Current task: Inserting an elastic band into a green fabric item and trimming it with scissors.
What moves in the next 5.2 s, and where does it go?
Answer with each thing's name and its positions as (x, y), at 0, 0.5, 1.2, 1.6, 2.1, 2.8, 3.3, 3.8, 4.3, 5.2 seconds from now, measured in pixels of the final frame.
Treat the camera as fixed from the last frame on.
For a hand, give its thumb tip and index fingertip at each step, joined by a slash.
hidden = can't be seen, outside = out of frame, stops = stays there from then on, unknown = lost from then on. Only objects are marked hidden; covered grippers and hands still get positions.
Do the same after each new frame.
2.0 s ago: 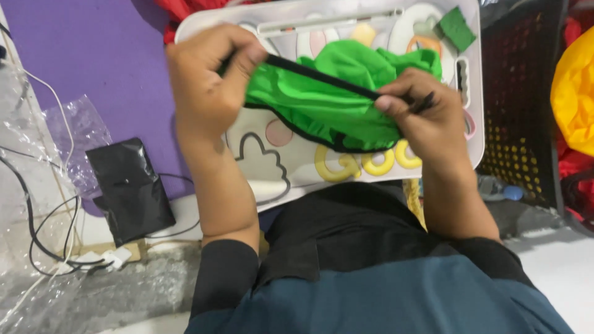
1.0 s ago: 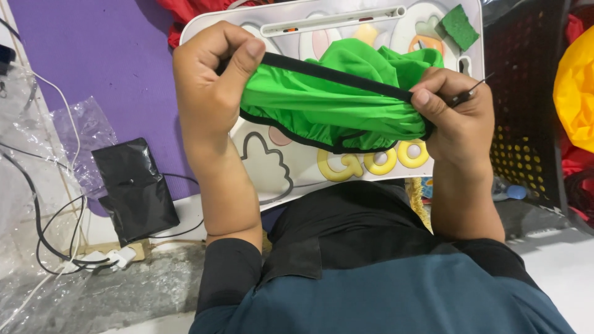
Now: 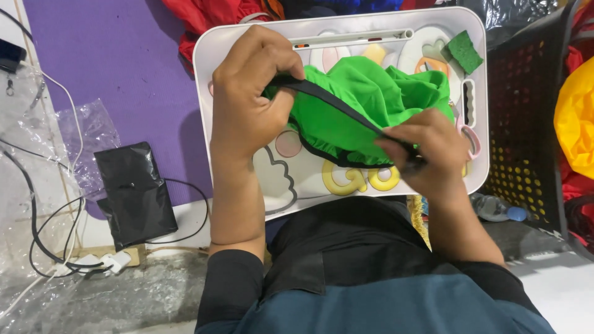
green fabric cover with black elastic trim: (362, 109) (361, 111) (363, 110) (355, 110) (340, 105) (357, 108) (364, 108) (369, 111) (359, 119) (362, 118)
black thread snips: (415, 162) (411, 172) (491, 201) (491, 182) (465, 161) (410, 156) (421, 175) (445, 154) (480, 134) (431, 146)
left hand: (291, 82)/(298, 77) (280, 76)/(272, 78) (297, 88)/(291, 86) (261, 99)/(261, 72) (289, 93)/(297, 61) (310, 111)/(331, 83) (309, 113)/(304, 112) (324, 133)/(320, 126) (303, 82)/(301, 86) (336, 109)/(339, 97)
right hand: (375, 140)/(389, 131) (406, 139)/(421, 142) (493, 150)/(497, 147) (478, 152)/(492, 138) (433, 135)/(443, 128) (401, 121)/(415, 127) (420, 126)/(425, 141) (410, 129)/(417, 124) (437, 135)/(435, 133) (399, 127)/(404, 115)

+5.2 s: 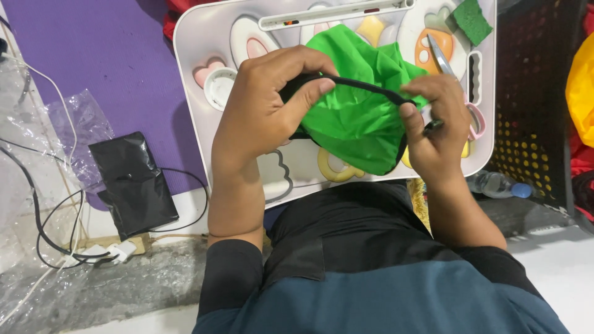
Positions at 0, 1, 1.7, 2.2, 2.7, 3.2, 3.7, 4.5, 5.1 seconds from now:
green fabric cover with black elastic trim: (357, 97) (367, 75) (354, 110) (356, 110) (353, 111) (336, 108) (341, 101) (348, 87) (348, 91)
black thread snips: (433, 125) (513, 142) (558, 89) (548, 86) (534, 88) (476, 120) (394, 134) (422, 156) (429, 130)
left hand: (327, 90)/(330, 77) (296, 81)/(296, 64) (196, 69)/(207, 71) (203, 69)/(211, 74) (232, 70)/(236, 74) (298, 88)/(305, 72) (336, 101)/(341, 89) (305, 57)/(288, 56) (327, 100)/(340, 73)
right hand: (398, 105)/(404, 92) (506, 92)/(508, 89) (508, 86)/(499, 88) (504, 82)/(499, 84) (489, 82)/(486, 82) (426, 104)/(427, 99) (381, 104)/(385, 98) (425, 107)/(436, 126) (424, 102)/(434, 109)

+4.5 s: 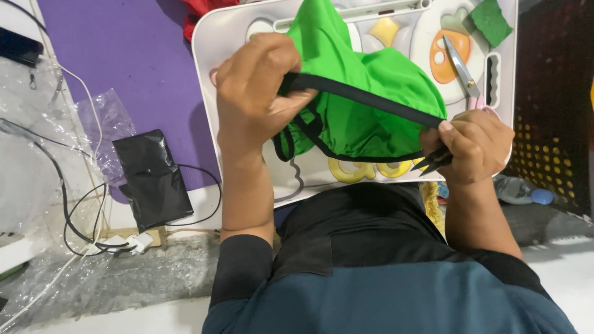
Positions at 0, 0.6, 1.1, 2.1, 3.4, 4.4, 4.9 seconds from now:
green fabric cover with black elastic trim: (357, 93) (357, 97) (380, 97) (368, 125) (366, 125) (366, 130) (365, 130)
black thread snips: (433, 161) (441, 135) (471, 113) (439, 102) (416, 95) (427, 97) (428, 88)
left hand: (315, 64)/(298, 64) (336, 105)/(348, 79) (367, 131)/(381, 114) (367, 95)/(358, 76) (385, 97)/(376, 75) (395, 110)/(392, 78) (382, 117)/(387, 98)
right hand: (437, 112)/(447, 131) (436, 107)/(445, 113) (455, 85)/(471, 84) (451, 109)/(423, 86) (404, 104)/(420, 70) (390, 105)/(402, 78) (408, 91)/(402, 90)

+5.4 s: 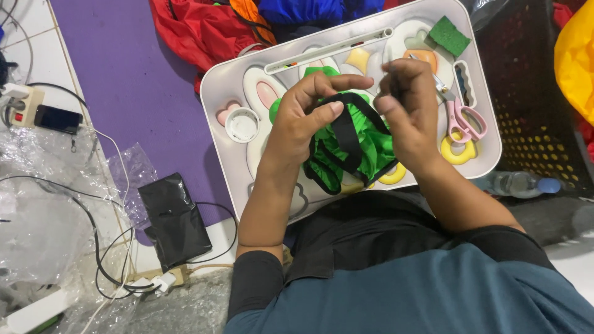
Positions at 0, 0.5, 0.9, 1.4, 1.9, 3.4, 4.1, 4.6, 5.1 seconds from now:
green fabric cover with black elastic trim: (345, 137) (337, 142) (338, 142) (341, 142) (340, 142) (338, 141) (338, 140) (336, 128) (337, 128)
black thread snips: (394, 85) (370, 98) (360, 101) (359, 105) (362, 106) (359, 105) (368, 108) (365, 107) (371, 109)
left hand: (338, 111)/(327, 106) (340, 101)/(336, 94) (345, 101)/(340, 98) (343, 103)/(339, 100) (344, 104)/(339, 102) (346, 104)/(341, 102) (348, 105)/(343, 103) (344, 97)/(344, 103) (344, 101)/(341, 104)
right hand: (384, 104)/(387, 69) (368, 116)/(367, 84) (361, 115)/(359, 88) (359, 117)/(358, 89) (363, 117)/(362, 90) (356, 119)/(359, 89) (368, 115)/(367, 92) stops

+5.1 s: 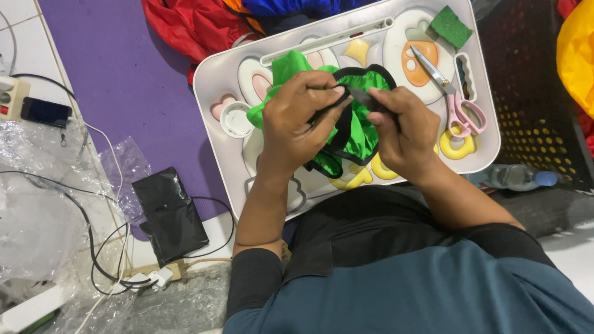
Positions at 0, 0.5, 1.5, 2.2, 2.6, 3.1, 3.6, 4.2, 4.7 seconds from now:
left hand: (343, 94)/(340, 97) (349, 100)/(341, 95) (344, 96)/(344, 89) (346, 94)/(337, 87) (337, 90)/(338, 92) (340, 93)/(339, 95) (346, 109)/(331, 103) (353, 107)/(335, 99) (351, 107)/(336, 98)

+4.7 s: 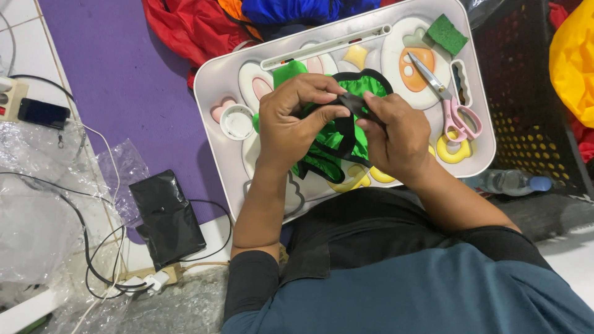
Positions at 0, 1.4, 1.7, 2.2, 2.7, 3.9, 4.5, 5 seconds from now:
green fabric cover with black elastic trim: (332, 130) (338, 121) (337, 117) (337, 112) stops
black thread snips: (359, 107) (394, 108) (385, 111) (369, 110) (366, 113) (365, 109) (368, 107) (381, 104)
left hand: (350, 108)/(335, 99) (353, 118)/(340, 105) (344, 95)/(340, 100) (341, 94)/(337, 104) (336, 91)/(333, 109) (342, 93)/(332, 108) stops
right hand: (360, 115)/(363, 90) (372, 119)/(395, 87) (375, 124)/(387, 94) (367, 120)/(371, 97) (363, 122)/(370, 100) (362, 122)/(370, 95) (368, 121)/(374, 92) (380, 114)/(381, 92)

